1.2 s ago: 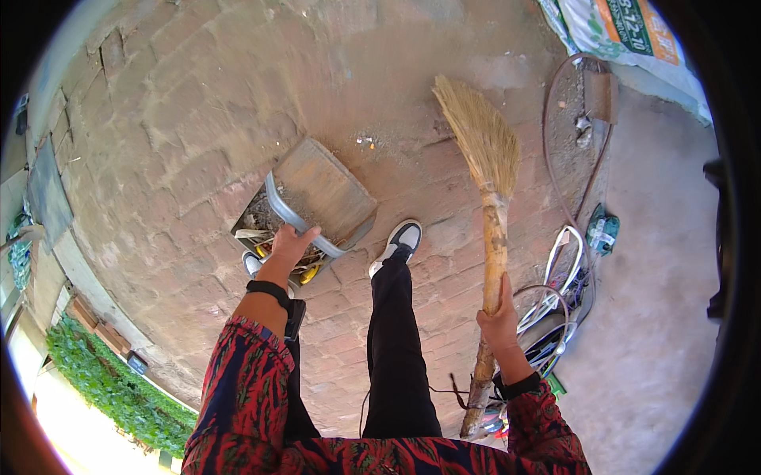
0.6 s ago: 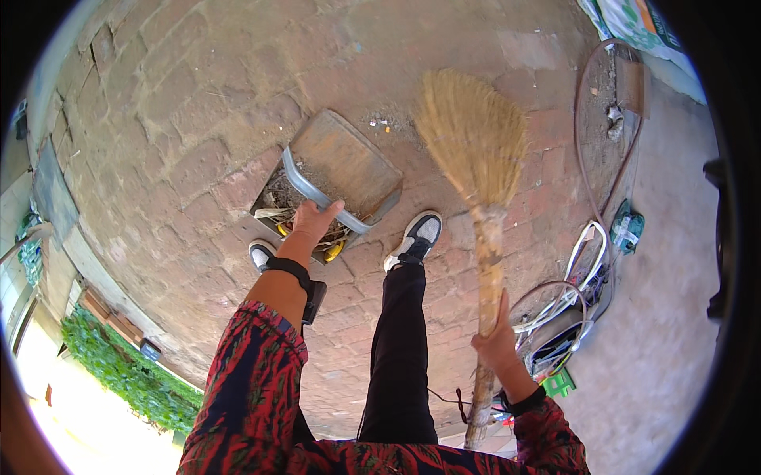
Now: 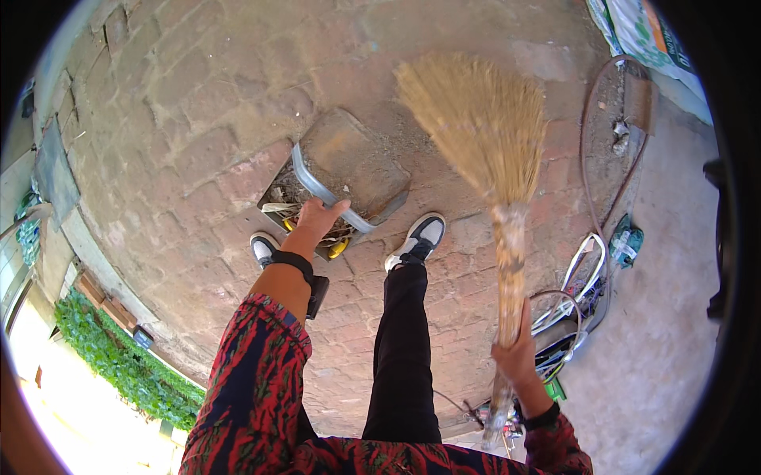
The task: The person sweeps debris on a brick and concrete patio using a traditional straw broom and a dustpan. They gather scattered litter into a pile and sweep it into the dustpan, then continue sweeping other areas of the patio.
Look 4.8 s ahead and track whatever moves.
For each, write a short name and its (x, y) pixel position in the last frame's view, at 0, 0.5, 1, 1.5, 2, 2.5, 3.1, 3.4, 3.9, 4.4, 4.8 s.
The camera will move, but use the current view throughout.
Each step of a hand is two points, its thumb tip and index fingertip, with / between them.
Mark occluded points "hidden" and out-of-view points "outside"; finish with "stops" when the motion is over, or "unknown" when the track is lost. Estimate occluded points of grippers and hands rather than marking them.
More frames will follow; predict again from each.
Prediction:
straw broom with wooden handle: (508, 204) (472, 256) (429, 273) (515, 239) (452, 274) (507, 169) (428, 263) (460, 211) (401, 259) (460, 258) (530, 248)
metal dustpan with grey strap handle: (335, 182) (328, 183) (322, 178) (333, 184) (322, 200) (320, 212) (300, 220) (305, 217) (294, 230) (290, 221) (307, 236)
left hand: (347, 204)/(326, 212) (348, 210)/(327, 217) (341, 210)/(322, 215) (345, 214)/(325, 218) (346, 231)/(326, 235) (335, 239)/(321, 246) (331, 235)/(318, 240) (318, 241)/(310, 244) (317, 243)/(309, 252) (302, 255)/(292, 253) (320, 267)/(304, 265)
right hand: (499, 344)/(530, 301) (488, 384)/(514, 344) (460, 394)/(479, 354) (499, 367)/(529, 331) (486, 392)/(504, 353) (524, 309)/(549, 261) (487, 380)/(498, 335) (486, 365)/(510, 314) (465, 377)/(474, 326) (461, 408)/(494, 366) (497, 350)/(526, 311)

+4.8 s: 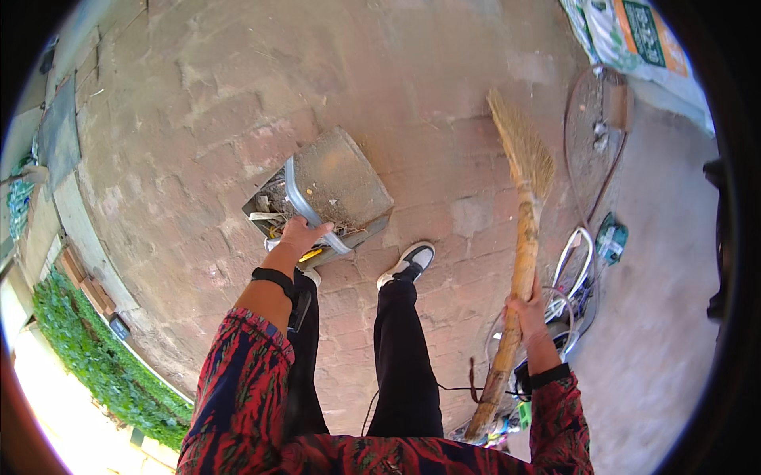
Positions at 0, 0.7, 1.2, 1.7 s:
straw broom with wooden handle: (529, 204) (437, 284) (533, 266) (437, 301)
metal dustpan with grey strap handle: (319, 198) (334, 203) (366, 199) (360, 204)
left hand: (329, 228)/(311, 229) (355, 228)/(343, 230) (370, 222)/(355, 222) (376, 233)/(358, 234)
right hand: (509, 305)/(531, 269) (470, 393)/(485, 352) (497, 355)/(518, 331) (445, 411)/(464, 376)

